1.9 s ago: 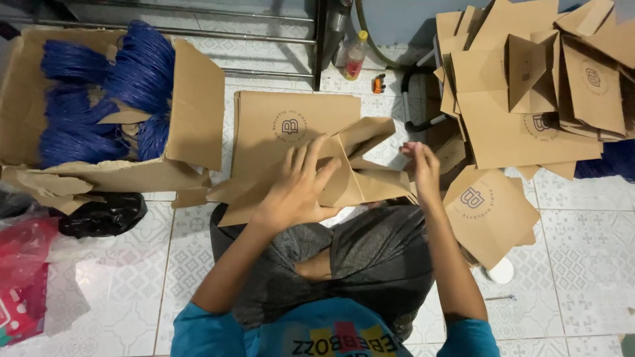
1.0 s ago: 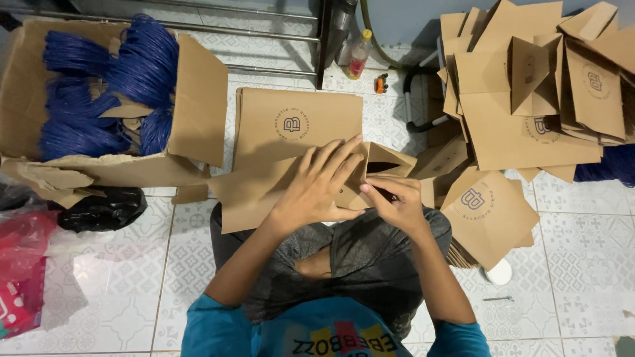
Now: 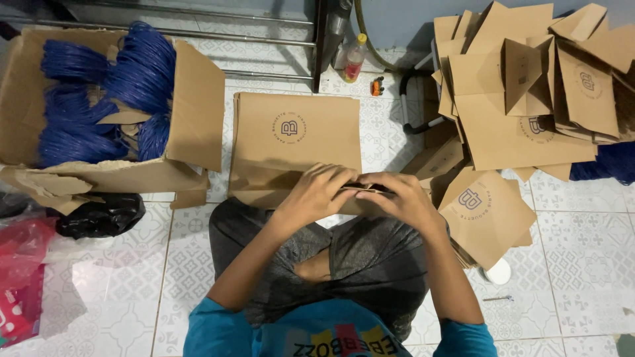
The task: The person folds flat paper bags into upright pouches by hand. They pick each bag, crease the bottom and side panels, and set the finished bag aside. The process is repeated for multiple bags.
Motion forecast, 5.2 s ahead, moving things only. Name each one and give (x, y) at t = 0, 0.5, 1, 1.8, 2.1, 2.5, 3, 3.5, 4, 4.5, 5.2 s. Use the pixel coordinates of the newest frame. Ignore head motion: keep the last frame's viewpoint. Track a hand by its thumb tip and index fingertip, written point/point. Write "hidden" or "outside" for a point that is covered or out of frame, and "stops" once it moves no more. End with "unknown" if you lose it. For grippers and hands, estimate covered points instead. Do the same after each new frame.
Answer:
brown paper bag with logo: (322, 186) (317, 186) (311, 161) (310, 147) (310, 147) (312, 155) (308, 160) (307, 157) (312, 152) (304, 154) (315, 158)
left hand: (354, 192)/(355, 176) (357, 184)/(357, 181) (343, 167)/(372, 150) (305, 171)/(304, 153) (297, 163)/(292, 149) (302, 135)/(300, 118) (300, 117)/(298, 102) (300, 115)/(298, 100) (308, 136)/(307, 117) (291, 168)/(286, 151) (303, 189)/(291, 171)
right hand: (362, 196)/(361, 179) (364, 189)/(370, 181) (374, 157)/(374, 154) (303, 171)/(304, 156) (321, 163)/(326, 147) (307, 142)/(313, 121) (305, 128)/(309, 106) (305, 123)/(309, 104) (307, 120)/(304, 113) (317, 155)/(314, 148) (332, 172)/(353, 165)

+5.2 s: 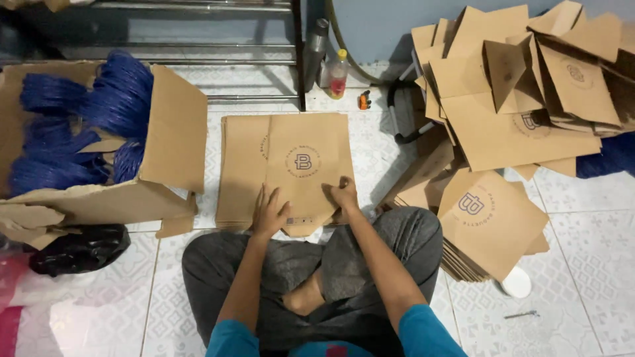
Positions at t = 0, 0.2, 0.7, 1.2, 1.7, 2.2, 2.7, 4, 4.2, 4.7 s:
brown paper bag with logo: (304, 173) (315, 167) (287, 171) (290, 178) (294, 179) (294, 180) (296, 183) (298, 178) (299, 174) (298, 171)
left hand: (292, 205)/(279, 187) (295, 204)/(292, 192) (267, 195)/(241, 187) (275, 232)/(277, 203) (267, 190)/(261, 171) (284, 196)/(280, 185) (278, 190)/(272, 175) (285, 201)/(285, 194) (282, 195)/(286, 193) (287, 239)/(286, 210)
right hand: (322, 185)/(343, 177) (333, 172)/(340, 164) (305, 215)/(300, 194) (328, 219)/(314, 195) (324, 180)/(329, 160) (295, 197)/(300, 173) (310, 185)/(310, 156) (316, 200)/(316, 184) (310, 222)/(306, 193) (319, 232)/(322, 203)

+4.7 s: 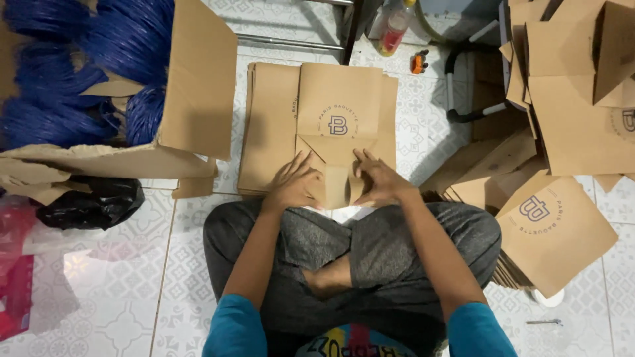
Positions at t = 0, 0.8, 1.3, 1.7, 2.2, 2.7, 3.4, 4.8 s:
brown paper bag with logo: (338, 137) (341, 126) (337, 123) (342, 121) (343, 123) (343, 123) (346, 116) (630, 257)
left hand: (318, 211)/(318, 178) (330, 179)/(326, 157) (307, 179)/(313, 162) (318, 169)/(320, 157) (327, 157)/(323, 153) (329, 151)/(316, 140) (330, 149)/(314, 142) (495, 173)/(505, 157)
right hand: (355, 209)/(362, 178) (348, 184)/(356, 143) (361, 188)/(354, 149) (353, 158)/(360, 148) (352, 149)/(359, 147) (346, 152)/(365, 141) (346, 146)/(365, 138) (583, 263)/(604, 278)

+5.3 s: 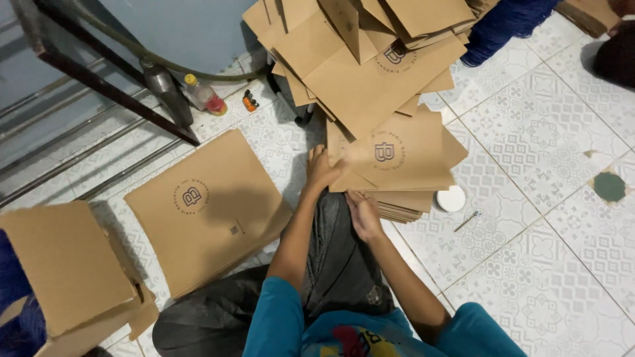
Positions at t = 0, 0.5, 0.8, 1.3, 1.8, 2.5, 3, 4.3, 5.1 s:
brown paper bag with logo: (389, 153) (387, 158) (387, 160) (390, 177) stops
left hand: (347, 160)/(333, 157) (341, 157)/(329, 137) (344, 161)/(330, 142) (256, 248)/(249, 235) (200, 254)/(170, 263) (195, 253)/(163, 265) (198, 254)/(166, 264) (198, 259)/(183, 253) (167, 273)/(156, 262)
right hand: (351, 188)/(348, 188) (411, 212)/(423, 191) (407, 213)/(422, 192) (298, 229)/(298, 214) (261, 199)/(269, 175) (257, 200)/(267, 181) (265, 199)/(274, 183) (269, 194)/(271, 186) (279, 171)/(277, 173)

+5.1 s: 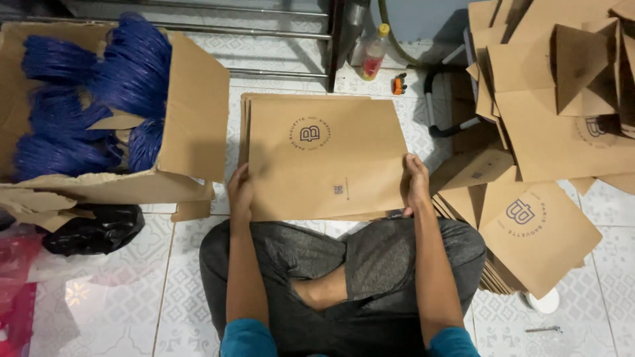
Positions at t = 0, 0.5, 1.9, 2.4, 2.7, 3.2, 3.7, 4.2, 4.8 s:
brown paper bag with logo: (327, 159) (331, 147) (333, 137) (324, 150) stops
left hand: (253, 179)/(249, 163) (250, 176)/(247, 160) (271, 168)/(259, 167) (299, 187)/(303, 175) (320, 200)/(322, 187) (322, 196)/(328, 191) (321, 193)/(322, 190) (323, 192)/(323, 188) (320, 200)/(318, 183)
right hand: (410, 157)/(407, 158) (400, 163)/(401, 169) (393, 161)/(406, 162) (351, 180)/(372, 154) (330, 209)/(331, 187) (333, 196)/(331, 187) (331, 191)/(336, 191) (333, 192)/(337, 183) (349, 201)/(347, 178)

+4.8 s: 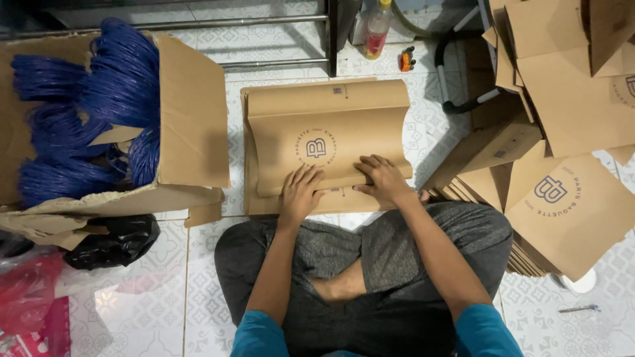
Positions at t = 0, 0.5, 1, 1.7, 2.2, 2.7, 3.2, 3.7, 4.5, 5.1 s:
brown paper bag with logo: (329, 137) (338, 125) (316, 150) (318, 149) (354, 115) (340, 139) (338, 161) (332, 164) (337, 167) (348, 180)
left hand: (327, 192)/(324, 174) (296, 163)/(250, 153) (337, 205)/(339, 207) (320, 195)/(330, 197) (302, 180)/(271, 157) (278, 174)/(268, 169) (277, 195)/(259, 174) (332, 189)/(329, 168) (337, 195)/(338, 179) (353, 179)/(349, 170)
right hand: (358, 190)/(355, 166) (376, 162)/(377, 158) (375, 155)/(378, 134) (386, 156)/(395, 142) (402, 156)/(398, 163) (352, 180)/(357, 182) (342, 152)/(349, 142) (333, 180)/(339, 174) (349, 164)/(356, 132) (372, 181)/(376, 171)

